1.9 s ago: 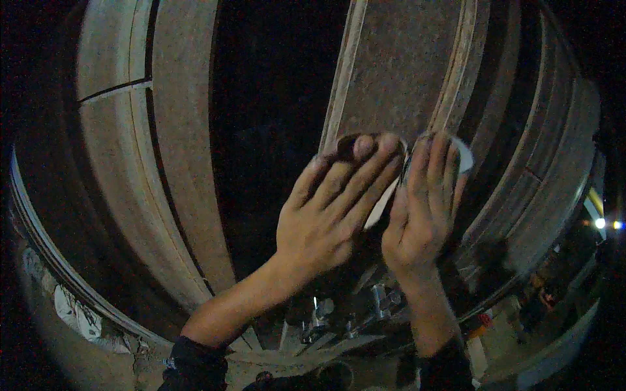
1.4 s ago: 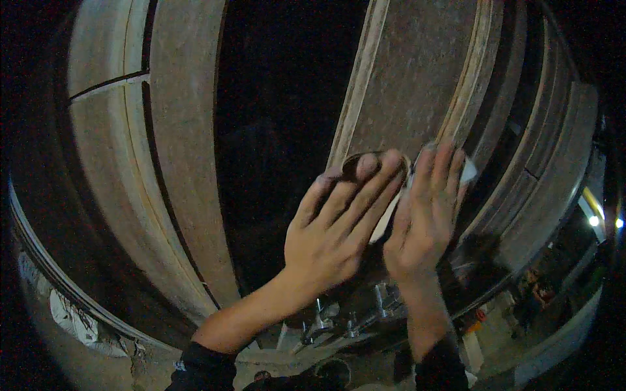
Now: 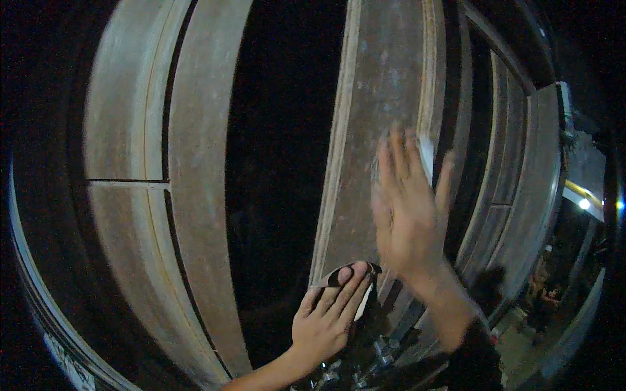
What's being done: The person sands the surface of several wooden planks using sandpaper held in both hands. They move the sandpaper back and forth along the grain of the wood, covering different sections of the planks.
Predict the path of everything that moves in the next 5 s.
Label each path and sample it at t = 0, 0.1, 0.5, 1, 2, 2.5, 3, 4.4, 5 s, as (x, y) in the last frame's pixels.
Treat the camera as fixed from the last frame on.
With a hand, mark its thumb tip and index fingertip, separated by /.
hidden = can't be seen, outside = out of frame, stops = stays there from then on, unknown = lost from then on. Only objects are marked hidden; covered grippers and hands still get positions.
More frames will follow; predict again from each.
brown sandpaper with cream backing: (348, 287) (353, 286) (328, 297) (308, 249) (296, 206) (293, 192) (271, 229) (295, 286) (308, 283)
folded sandpaper with bluish-white backing: (409, 164) (413, 77) (371, 155) (344, 148) (357, 217) (373, 262) (365, 269) (389, 271) (389, 273)
left hand: (347, 309)/(365, 275) (348, 311)/(365, 277) (321, 317)/(342, 284) (302, 271)/(328, 230) (302, 228)/(312, 195) (303, 207)/(316, 172) (281, 244)/(297, 209) (301, 294)/(316, 269) (305, 301)/(322, 273)
right hand: (378, 192)/(387, 148) (387, 114)/(396, 71) (349, 188)/(351, 134) (329, 167)/(324, 123) (339, 240)/(343, 209) (355, 278)/(362, 252) (348, 288)/(356, 262) (376, 286)/(389, 258) (378, 285)/(392, 260)

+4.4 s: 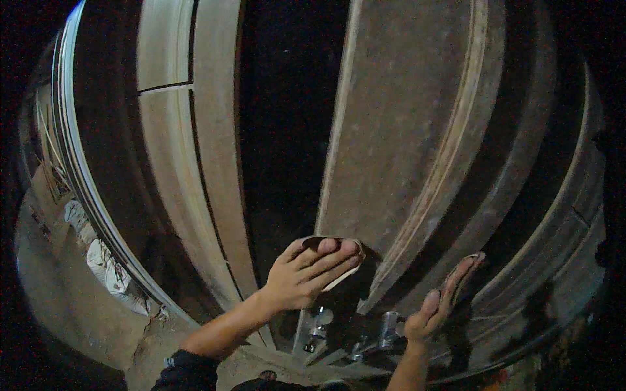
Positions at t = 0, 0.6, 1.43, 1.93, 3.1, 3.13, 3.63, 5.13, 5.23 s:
brown sandpaper with cream backing: (333, 261) (353, 260) (383, 163) (358, 231) (386, 97) (383, 101) (359, 141) (359, 130) (359, 127)
folded sandpaper with bluish-white backing: (464, 277) (462, 278) (461, 279) (526, 176) hidden hidden (517, 8) (515, 133) (477, 206)
left hand: (338, 273)/(369, 246) (341, 283)/(376, 252) (384, 218)/(413, 169) (350, 257)/(374, 228) (370, 131)/(403, 85) (366, 132)/(399, 86) (356, 163)/(372, 128) (376, 159)/(370, 116) (379, 159)/(371, 114)
right hand: (440, 291)/(469, 257) (443, 291)/(472, 261) (432, 294)/(454, 264) (481, 214)/(503, 167) unknown

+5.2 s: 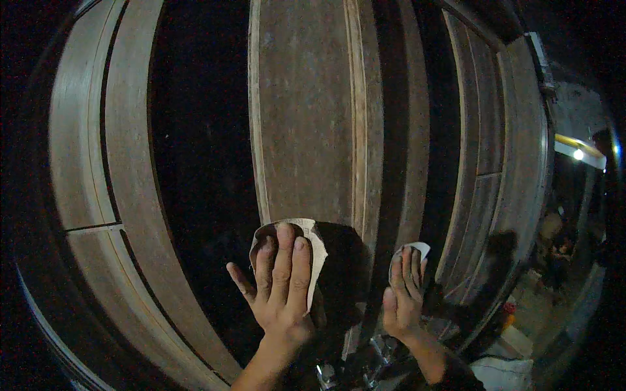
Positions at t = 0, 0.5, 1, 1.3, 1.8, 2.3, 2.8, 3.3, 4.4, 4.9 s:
brown sandpaper with cream backing: (289, 257) (284, 259) (277, 264) (273, 264) (307, 313) (286, 357) (286, 368) (246, 372) (165, 336) (171, 335)
folded sandpaper with bluish-white backing: (410, 262) (409, 268) (399, 280) (401, 227) (404, 254) (402, 305) (402, 328) (416, 314) (438, 240) (427, 240)
left hand: (317, 278)/(295, 241) (308, 281)/(291, 243) (299, 289)/(285, 250) (297, 286)/(280, 249) (317, 322)/(312, 299) (296, 357)/(302, 340) (298, 362)/(298, 352) (248, 364)/(237, 354) (205, 357)/(168, 334) (206, 352)/(179, 331)
right hand: (395, 273)/(401, 235) (387, 280)/(395, 242) (376, 299)/(371, 276) (382, 277)/(377, 257) (389, 291)/(383, 264) (383, 318)/(380, 299) (379, 337)/(376, 320) (399, 328)/(408, 303) (415, 288)/(411, 269) (406, 284)/(405, 258)

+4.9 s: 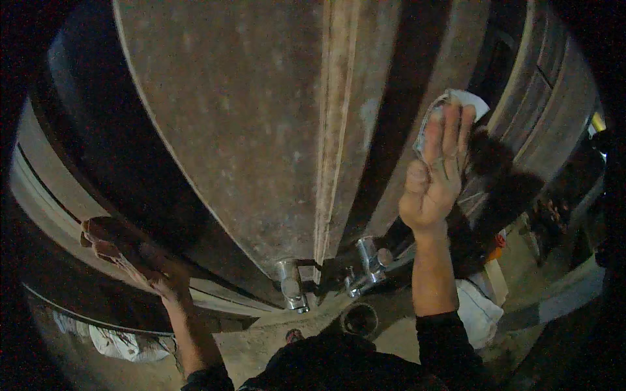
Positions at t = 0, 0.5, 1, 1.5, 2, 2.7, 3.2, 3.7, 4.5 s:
brown sandpaper with cream backing: (111, 240) (115, 247) (147, 262) (157, 271) (179, 282) (134, 263) (145, 265) (142, 278) (154, 275)
folded sandpaper with bluish-white backing: (450, 122) (441, 131) (411, 176) (400, 207) (392, 228) (390, 171) (380, 166) (393, 203) (396, 208)
left hand: (150, 253)/(117, 233) (159, 256)/(128, 238) (186, 280)/(161, 257) (187, 281)/(165, 263) (200, 289)/(175, 271) (173, 276)/(146, 257) (180, 282)/(157, 263) (172, 283)/(142, 264) (194, 273)/(159, 267)
right hand: (409, 176)/(414, 137) (402, 185)/(405, 148) (382, 215)/(377, 193) (368, 236)/(371, 210) (358, 248)/(365, 226) (384, 216)/(368, 196) (375, 218)/(357, 200) (372, 240)/(361, 208) (366, 212)/(379, 184)

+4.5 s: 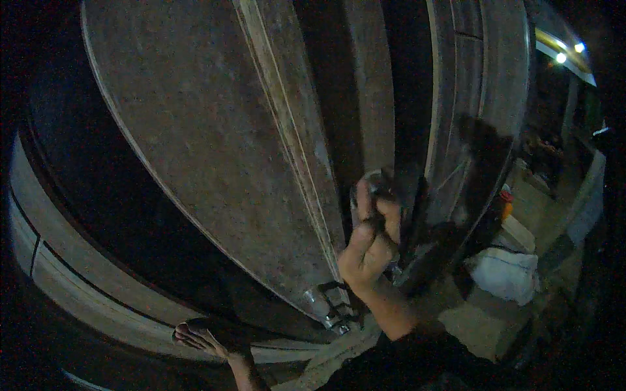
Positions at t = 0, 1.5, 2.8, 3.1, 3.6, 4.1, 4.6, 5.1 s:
brown sandpaper with cream backing: (195, 333) (211, 334) (122, 300) (174, 324) (177, 320) (168, 310) (161, 306) (158, 299)
folded sandpaper with bluish-white backing: (377, 202) (378, 169) (373, 54) (382, 164) (382, 163) (382, 152) (386, 172) (379, 157)
left hand: (231, 323)/(197, 324) (236, 328)/(210, 327) (165, 311)/(132, 301) (193, 316)/(163, 308) (192, 310)/(164, 299) (185, 304)/(156, 291) (176, 295)/(146, 283) (178, 293)/(150, 279)
right hand: (354, 216)/(356, 189) (359, 207)/(352, 176) (355, 123)/(348, 97) (361, 199)/(354, 173) (360, 194)/(350, 156) (362, 184)/(351, 146) (366, 197)/(358, 164) (361, 190)/(349, 157)

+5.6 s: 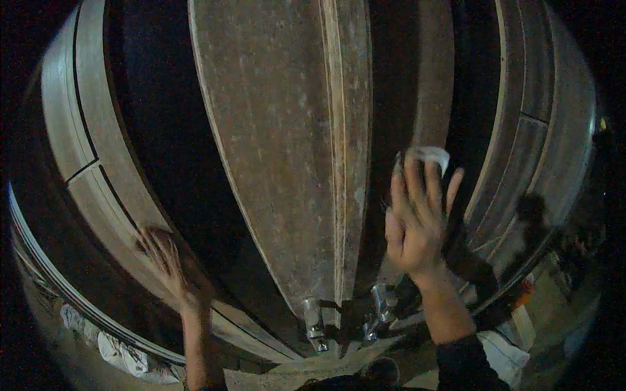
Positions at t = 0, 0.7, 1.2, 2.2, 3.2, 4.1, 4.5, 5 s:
brown sandpaper with cream backing: (158, 248) (134, 209) (139, 218) (176, 262) (180, 264) (201, 287) stops
folded sandpaper with bluish-white backing: (419, 176) (424, 126) (423, 142) (404, 214) (378, 220) (351, 264) (368, 249) (384, 259)
left hand: (179, 253)/(163, 231) (164, 228)/(147, 203) (165, 244)/(148, 215) (195, 264)/(175, 243) (208, 264)/(178, 241) (236, 292)/(200, 273) stops
right hand: (392, 206)/(391, 169) (398, 187)/(396, 145) (392, 192)/(391, 151) (380, 243)/(373, 198) (348, 244)/(363, 197) (326, 265)/(345, 227) (340, 257)/(361, 219) (368, 283)/(392, 241)

